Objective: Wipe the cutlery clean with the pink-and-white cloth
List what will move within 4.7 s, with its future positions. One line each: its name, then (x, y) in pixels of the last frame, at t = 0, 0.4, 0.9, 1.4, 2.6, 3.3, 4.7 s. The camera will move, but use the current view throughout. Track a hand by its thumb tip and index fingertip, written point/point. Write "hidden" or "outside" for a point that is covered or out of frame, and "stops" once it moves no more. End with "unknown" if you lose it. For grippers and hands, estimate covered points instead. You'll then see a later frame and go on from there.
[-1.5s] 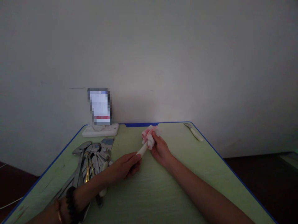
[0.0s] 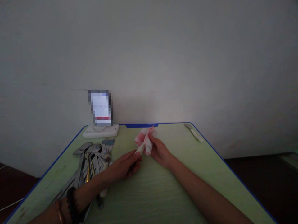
pink-and-white cloth: (146, 139) (150, 136) (147, 137) (146, 138) (147, 138) (151, 137) (148, 138)
left hand: (141, 151)/(139, 162) (140, 153)/(141, 161) (142, 154)/(138, 165) (141, 152)/(141, 161) (138, 156)/(136, 166) (138, 157)/(134, 166) (140, 152)/(141, 161)
right hand: (149, 133)/(145, 137) (155, 129)/(151, 131) (150, 132)/(147, 133) (149, 132)/(146, 135) (149, 135)/(148, 134) (157, 129)/(153, 131) (155, 133)/(150, 133)

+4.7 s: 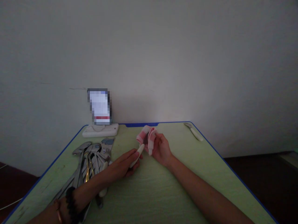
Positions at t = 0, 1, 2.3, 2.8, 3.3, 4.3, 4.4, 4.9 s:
left hand: (140, 151)/(140, 160) (140, 154)/(143, 160) (139, 156)/(140, 162) (137, 162)/(144, 159) (138, 160)/(143, 160) (140, 155)/(140, 160) stops
right hand: (154, 131)/(149, 132) (153, 128)/(147, 132) (152, 133)/(151, 130) (151, 132)/(150, 132) (149, 135)/(147, 134) (145, 138)/(144, 136) stops

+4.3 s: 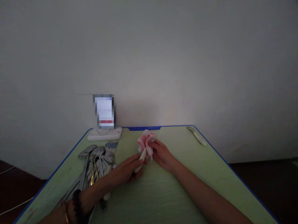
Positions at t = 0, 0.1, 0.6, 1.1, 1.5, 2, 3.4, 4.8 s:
white-handled fork: (143, 154) (144, 154) (144, 154) (144, 154) (145, 151) (145, 155) (143, 150) (127, 128)
pink-and-white cloth: (147, 142) (147, 142) (147, 142) (148, 143) (150, 141) (148, 144) (151, 142) (135, 123)
left hand: (144, 160)/(144, 165) (144, 160)/(145, 165) (144, 160)/(145, 166) (144, 160)/(145, 166) (142, 156)/(145, 163) (145, 161)/(146, 169) (141, 150)/(142, 152) (128, 131)/(124, 137)
right hand: (148, 142)/(147, 141) (148, 142)/(148, 141) (148, 142)/(148, 141) (150, 147)/(150, 143) (157, 134)/(153, 135) (149, 140)/(148, 139) (151, 137)/(152, 136) (133, 119)/(134, 121)

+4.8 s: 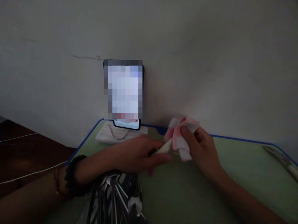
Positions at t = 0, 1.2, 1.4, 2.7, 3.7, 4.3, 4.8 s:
white-handled fork: (168, 146) (174, 150) (175, 150) (173, 151) (191, 180) (214, 211) (216, 208)
pink-and-white cloth: (182, 135) (185, 144) (185, 143) (185, 145) (202, 167) (227, 188) (225, 185)
left hand: (171, 158)/(159, 165) (178, 159)/(178, 155) (181, 158)/(181, 156) (179, 161)/(179, 160) (194, 199)/(188, 194) outside outside
right hand: (180, 126)/(178, 129) (187, 141)/(183, 133) (188, 140)/(184, 130) (187, 140)/(182, 134) (204, 167)/(200, 155) (256, 190)/(227, 174) (240, 186)/(245, 189)

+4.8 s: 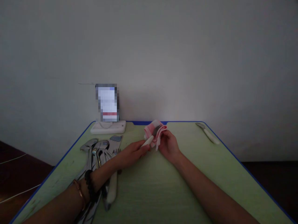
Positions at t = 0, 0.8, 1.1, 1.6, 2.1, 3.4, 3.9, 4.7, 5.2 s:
right hand: (161, 131)/(162, 131) (156, 130)/(153, 132) (163, 127)/(158, 125) (164, 127)/(158, 128) (156, 131)/(155, 129) (166, 125)/(161, 124) (161, 131)/(162, 129) (160, 131)/(161, 128) (157, 131)/(157, 130)

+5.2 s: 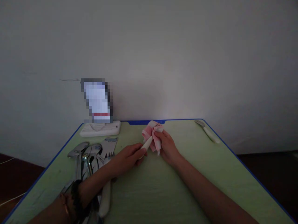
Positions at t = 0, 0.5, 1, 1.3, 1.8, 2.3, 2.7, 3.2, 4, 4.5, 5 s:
white-handled fork: (148, 142) (147, 136) (146, 137) (146, 138) (148, 139) (148, 141) (149, 142) (151, 139) (150, 136) (154, 137) (151, 135)
pink-and-white cloth: (153, 134) (153, 129) (151, 129) (152, 131) (155, 134) (156, 136) (155, 134) (156, 132) (155, 130) (160, 129) (157, 131)
left hand: (146, 149)/(144, 159) (141, 139)/(141, 141) (140, 140)/(142, 141) (143, 140)/(143, 149) (147, 141)/(143, 153) (148, 143)/(144, 153) (148, 144)/(147, 152) (149, 142)/(146, 149) (148, 139)/(147, 145) (148, 140)/(148, 150) (148, 138)/(148, 148)
right hand: (155, 132)/(154, 131) (155, 127)/(154, 126) (153, 126)/(153, 126) (153, 128)/(152, 127) (156, 130)/(155, 133) (157, 130)/(155, 131) (156, 130)/(154, 131) (157, 132)/(158, 129) (157, 126)/(156, 126) (167, 121)/(164, 122) (163, 126)/(159, 123)

